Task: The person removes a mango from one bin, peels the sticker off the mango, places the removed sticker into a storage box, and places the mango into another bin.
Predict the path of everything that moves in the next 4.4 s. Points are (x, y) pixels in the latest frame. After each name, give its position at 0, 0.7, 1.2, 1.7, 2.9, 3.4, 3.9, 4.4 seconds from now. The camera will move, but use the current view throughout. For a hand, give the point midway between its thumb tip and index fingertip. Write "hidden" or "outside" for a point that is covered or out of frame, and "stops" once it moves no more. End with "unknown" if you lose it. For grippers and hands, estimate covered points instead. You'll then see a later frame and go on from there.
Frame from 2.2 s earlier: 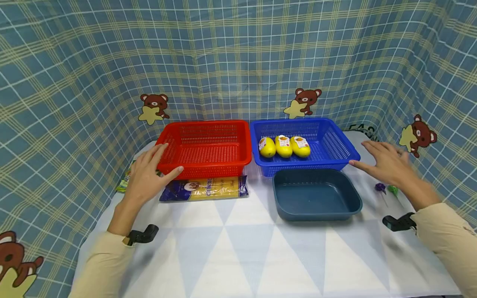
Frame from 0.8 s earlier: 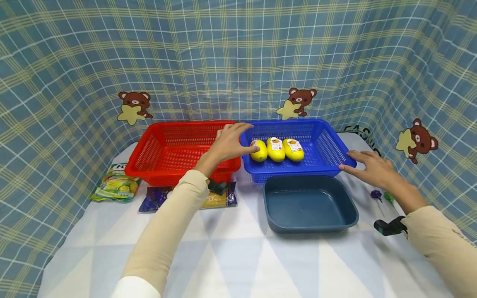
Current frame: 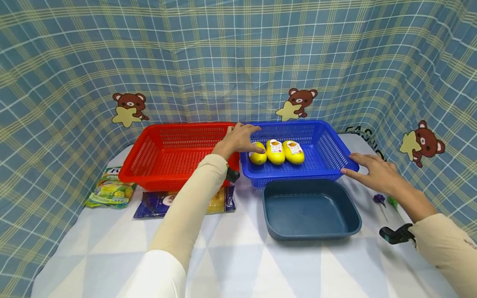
yellow mango: (258, 154) (258, 154) (258, 154) (260, 154) (266, 146) (268, 145) (266, 145) (264, 147)
left hand: (261, 140) (260, 145) (261, 146) (260, 153) (267, 145) (269, 144) (268, 145) (265, 146)

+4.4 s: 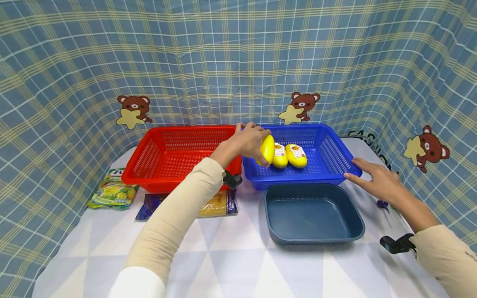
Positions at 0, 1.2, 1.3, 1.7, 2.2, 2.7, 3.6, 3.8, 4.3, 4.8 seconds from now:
yellow mango: (267, 150) (261, 160) (259, 161) (258, 168) (253, 175) (247, 184) (239, 205) (237, 208) (232, 219) (228, 226)
left hand: (268, 149) (261, 159) (261, 160) (259, 166) (254, 174) (249, 184) (241, 204) (238, 208) (233, 219) (229, 225)

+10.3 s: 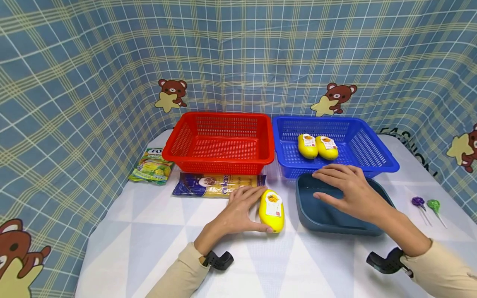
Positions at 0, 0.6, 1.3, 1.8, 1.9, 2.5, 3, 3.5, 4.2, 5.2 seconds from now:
white fruit label sticker: (274, 204) (274, 204) (274, 204) (274, 204) (274, 204) (272, 203) (272, 198) (273, 197) (276, 190) (310, 181)
right hand: (314, 188) (302, 194) (286, 204) (278, 212) (277, 213) (276, 213) (277, 205) (277, 199) (281, 189) (316, 182)

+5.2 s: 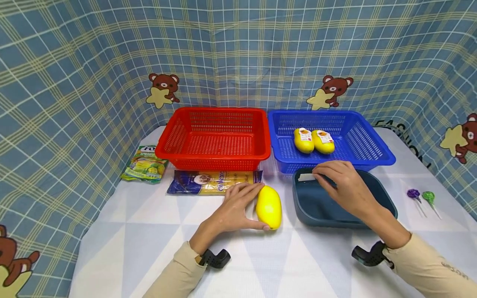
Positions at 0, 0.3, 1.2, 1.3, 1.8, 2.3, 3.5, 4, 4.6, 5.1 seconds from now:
white fruit label sticker: (307, 177) (309, 178) (307, 191) stops
right hand: (313, 178) (314, 178) (308, 196) (308, 197) (308, 192) (304, 190) (282, 197) (275, 204) (270, 208) (266, 209)

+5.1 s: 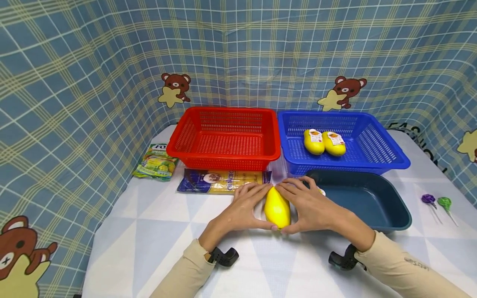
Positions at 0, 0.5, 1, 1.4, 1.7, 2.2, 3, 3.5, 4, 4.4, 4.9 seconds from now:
yellow mango: (277, 209) (277, 208) (277, 209) (278, 209) (278, 209) (278, 209) (275, 190) (267, 167) (250, 141) (236, 125) (221, 120)
left hand: (272, 206) (272, 203) (243, 169) (224, 161) (204, 153) (184, 147) (177, 150) stops
right hand: (276, 209) (275, 209) (275, 210) (276, 210) (276, 210) (277, 209) (274, 191) (267, 168) (251, 141) (235, 126) (219, 120)

